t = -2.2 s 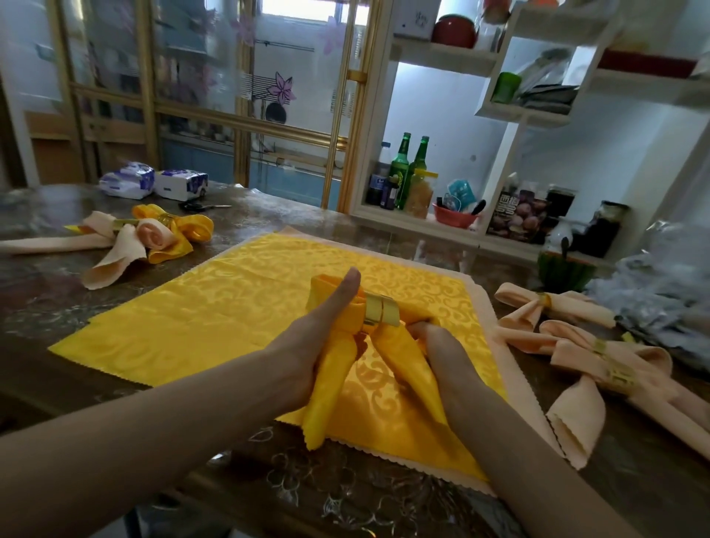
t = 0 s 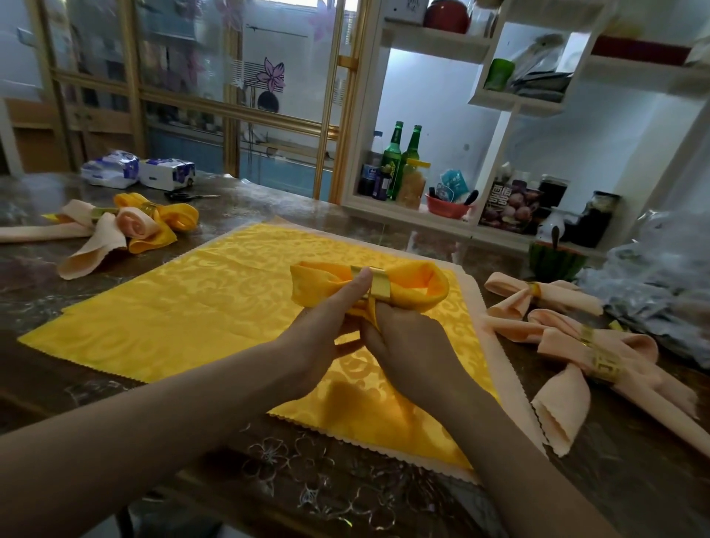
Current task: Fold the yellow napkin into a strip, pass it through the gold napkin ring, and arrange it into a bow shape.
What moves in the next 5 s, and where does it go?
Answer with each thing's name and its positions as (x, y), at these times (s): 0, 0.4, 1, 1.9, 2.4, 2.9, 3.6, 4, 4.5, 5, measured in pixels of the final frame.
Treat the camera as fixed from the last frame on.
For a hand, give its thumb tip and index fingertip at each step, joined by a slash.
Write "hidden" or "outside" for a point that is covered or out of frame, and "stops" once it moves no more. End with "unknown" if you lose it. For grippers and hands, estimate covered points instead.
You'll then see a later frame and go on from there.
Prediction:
yellow napkin bow with gold ring: (372, 288) (331, 257) (198, 277) (53, 231) (40, 234) stops
yellow patterned napkin: (266, 311) (266, 311) (266, 311) (266, 311) (266, 311) (266, 311) (299, 320) (283, 325) (246, 335) (229, 349)
right hand: (356, 312)/(356, 310) (352, 339)/(351, 347) (227, 265)/(238, 274) (62, 236)/(114, 212) (219, 246)/(219, 245) (480, 362)/(472, 349) (504, 406)/(472, 388) (507, 416)/(469, 391) (449, 410)/(437, 407) (386, 453)/(393, 445)

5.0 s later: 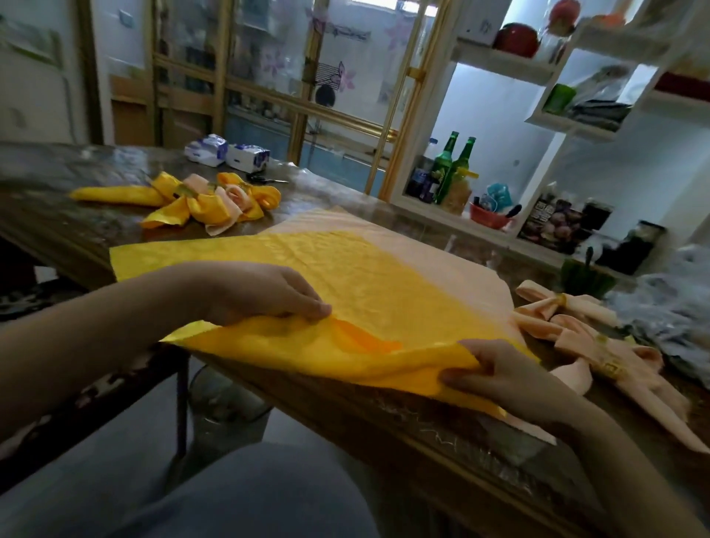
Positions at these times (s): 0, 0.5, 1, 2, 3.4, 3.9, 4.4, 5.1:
yellow patterned napkin: (333, 294) (336, 315) (326, 301) (332, 302) (342, 317) (354, 315) (356, 310) (351, 301)
left hand: (332, 307)/(331, 315) (345, 278)/(334, 263) (286, 320)/(284, 284) (216, 266)/(238, 257) (250, 260)/(233, 251) (253, 257)/(245, 252) (297, 252)/(300, 238) (374, 317)/(360, 287)
right hand: (435, 371)/(437, 373) (366, 310)/(372, 289) (358, 304)/(372, 286) (380, 331)/(369, 305) (444, 314)/(451, 316) (464, 319)/(471, 320) (454, 311)/(466, 323) (532, 342)/(549, 365)

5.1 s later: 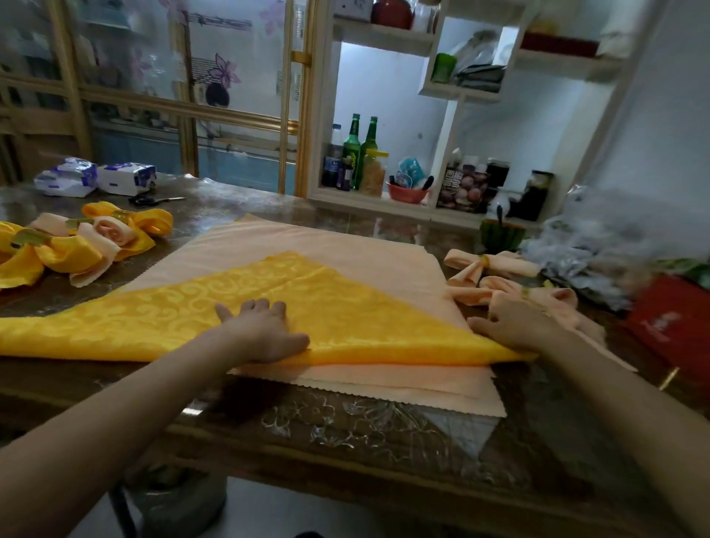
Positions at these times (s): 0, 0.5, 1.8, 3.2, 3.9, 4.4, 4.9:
yellow patterned napkin: (288, 313) (281, 309) (262, 313) (286, 313) (285, 324) (280, 330) (273, 332)
left hand: (306, 333)/(285, 302) (370, 344)/(341, 306) outside (259, 260)/(266, 258) (279, 269)/(273, 261) (283, 266)/(282, 253) (273, 264)/(281, 259)
right hand: (469, 313)/(489, 332) (379, 342)/(379, 320) (272, 352)/(279, 318) (321, 267)/(311, 263) (306, 273)/(306, 267) (301, 270)/(299, 266) (303, 271)/(298, 268)

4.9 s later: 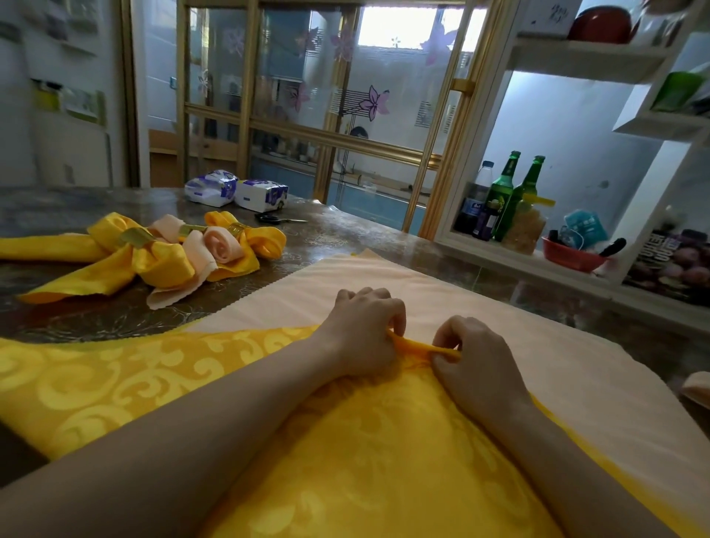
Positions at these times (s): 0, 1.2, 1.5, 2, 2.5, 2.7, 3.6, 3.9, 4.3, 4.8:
yellow patterned napkin: (372, 444) (372, 451) (381, 459) (374, 468) (396, 475) (396, 473) (384, 498) (381, 500) (404, 483) (401, 484)
left hand: (393, 330)/(406, 324) (395, 332)/(407, 329) (403, 336)/(405, 337) (396, 346)/(400, 341) (395, 336)/(397, 340) (404, 346)/(392, 347) (420, 350)/(410, 347) (407, 348)/(408, 347) (402, 359)/(408, 357) (404, 357)/(409, 355)
right hand: (435, 352)/(431, 348) (424, 349)/(423, 347) (420, 349)/(420, 361) (414, 361)/(418, 355) (450, 372)/(440, 360) (442, 362)/(443, 361) (426, 365)/(442, 383) (433, 373)/(424, 371) (440, 388)/(438, 381) (447, 381)/(434, 377)

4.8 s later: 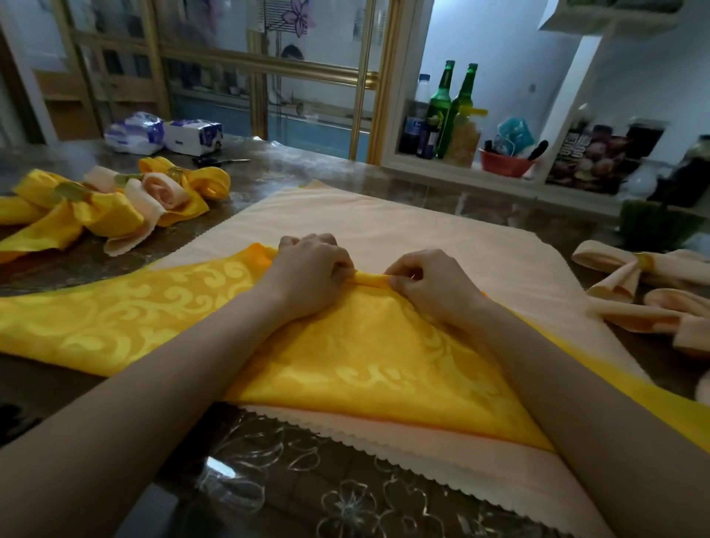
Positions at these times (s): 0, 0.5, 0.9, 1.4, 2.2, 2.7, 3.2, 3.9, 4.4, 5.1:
yellow patterned napkin: (361, 355) (353, 361) (356, 354) (346, 358) (359, 348) (351, 352) (345, 359) (353, 353) (370, 362) (372, 363)
left hand: (351, 261)/(357, 260) (346, 278)/(357, 264) (347, 266)/(346, 256) (346, 270)/(337, 250) (330, 270)/(336, 264) (326, 268)/(340, 267) (348, 269)/(328, 264) (338, 282)/(334, 277) (358, 287)/(337, 296) (354, 295)/(358, 272)
right hand: (388, 275)/(379, 275) (389, 278)/(381, 277) (372, 270)/(384, 280) (352, 289)/(362, 261) (419, 297)/(413, 291) (440, 318)/(376, 278) (371, 320)/(371, 274) (394, 301)/(392, 293) (421, 300)/(405, 301) (397, 309)/(390, 286)

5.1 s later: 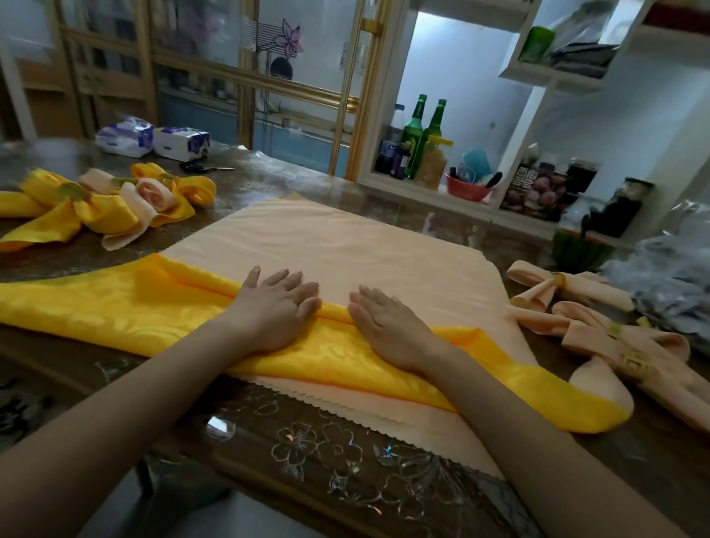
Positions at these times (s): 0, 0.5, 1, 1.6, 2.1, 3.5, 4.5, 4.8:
yellow patterned napkin: (327, 349) (324, 347) (319, 349) (322, 348) (322, 346) (315, 322) (318, 314) (315, 310)
left hand: (316, 293)/(321, 275) (316, 295)/(309, 298) (329, 293)/(316, 288) (328, 294)/(318, 291) (309, 304)/(316, 304) (272, 297)/(267, 288) (250, 301)/(268, 299) (247, 300)/(262, 297)
right hand: (349, 305)/(347, 288) (349, 308)/(346, 303) (331, 312)/(338, 313) (337, 308)/(332, 301) (343, 313)/(339, 311) (373, 312)/(365, 307) (392, 320)/(387, 319) (384, 307)/(373, 313)

